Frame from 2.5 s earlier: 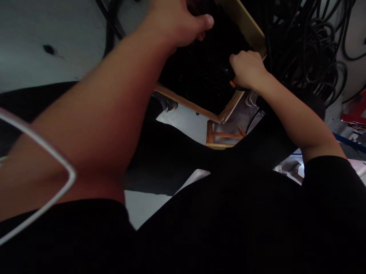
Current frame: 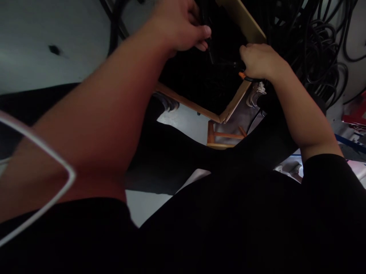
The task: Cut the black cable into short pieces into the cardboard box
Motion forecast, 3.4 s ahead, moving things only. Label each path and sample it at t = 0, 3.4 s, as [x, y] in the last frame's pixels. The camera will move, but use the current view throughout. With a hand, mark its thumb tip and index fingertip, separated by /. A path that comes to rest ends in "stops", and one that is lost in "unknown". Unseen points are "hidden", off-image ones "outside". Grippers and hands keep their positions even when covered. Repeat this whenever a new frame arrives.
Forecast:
black corrugated cable: [206, 23] [234, 2]
left hand: [206, 34]/[209, 35] [218, 46]/[215, 39]
right hand: [244, 71]/[242, 59] [240, 82]/[250, 68]

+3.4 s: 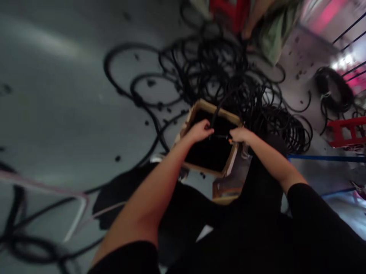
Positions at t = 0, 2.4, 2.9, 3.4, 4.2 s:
black scissors with orange accents: [228, 139] [234, 133] [237, 131] [262, 167] [302, 136]
black corrugated cable: [216, 113] [234, 119] [235, 118] [258, 151] [297, 125]
right hand: [229, 142]/[232, 134] [224, 127]/[229, 131] [228, 130]/[230, 133] [255, 186]/[253, 169] [292, 134]/[289, 138]

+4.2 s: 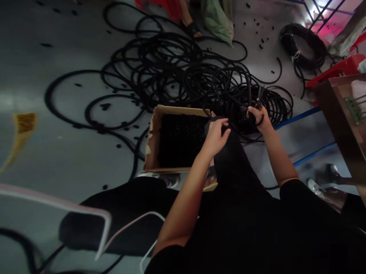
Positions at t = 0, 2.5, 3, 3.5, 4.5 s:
black scissors with orange accents: [259, 104] outside outside outside hidden
black corrugated cable: [249, 95] hidden [213, 102] [211, 95] [180, 84]
right hand: [245, 106]/[249, 111] [363, 165]/outside [360, 134]/outside outside [221, 131]/[225, 128]

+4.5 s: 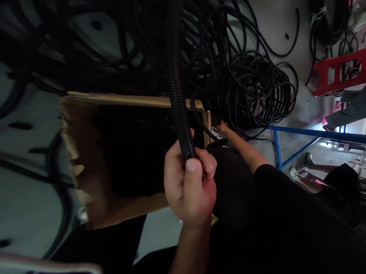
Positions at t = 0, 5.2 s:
black corrugated cable: [179, 107] [173, 90]
left hand: [195, 150]/[198, 142] [176, 120]/[169, 112]

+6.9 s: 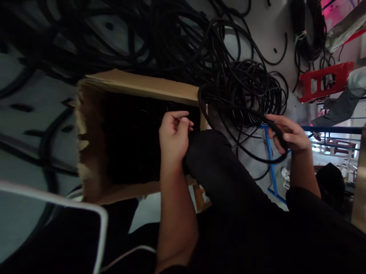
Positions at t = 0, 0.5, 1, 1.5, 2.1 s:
black corrugated cable: [263, 120] [245, 156] [260, 123] [293, 50] [275, 112]
left hand: [190, 115]/[185, 116] [190, 118]/[190, 120] [192, 117]/[193, 120] [193, 115]/[193, 115] [192, 123]/[187, 114]
right hand: [283, 136]/[268, 118] [243, 153]/[239, 152] unknown

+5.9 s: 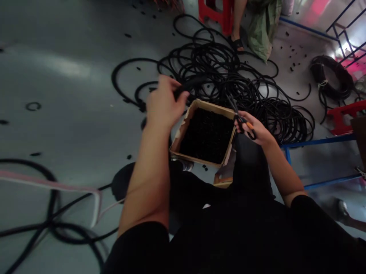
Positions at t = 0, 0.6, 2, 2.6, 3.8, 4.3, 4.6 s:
black scissors with orange accents: [240, 119] [215, 117] [214, 139] stops
black corrugated cable: [186, 86] [202, 118] [208, 138] [203, 137] stops
left hand: [190, 99]/[184, 89] [198, 124]/[197, 120] [205, 142]/[206, 142] [203, 142]/[202, 142] [202, 143]/[202, 142] [205, 142]/[206, 143] [204, 143]/[205, 144]
right hand: [237, 127]/[237, 115] [205, 121]/[212, 121] [206, 144]/[211, 141] [213, 147]/[215, 144] [214, 147]/[215, 145] [211, 145]/[214, 144] [214, 145]/[217, 144]

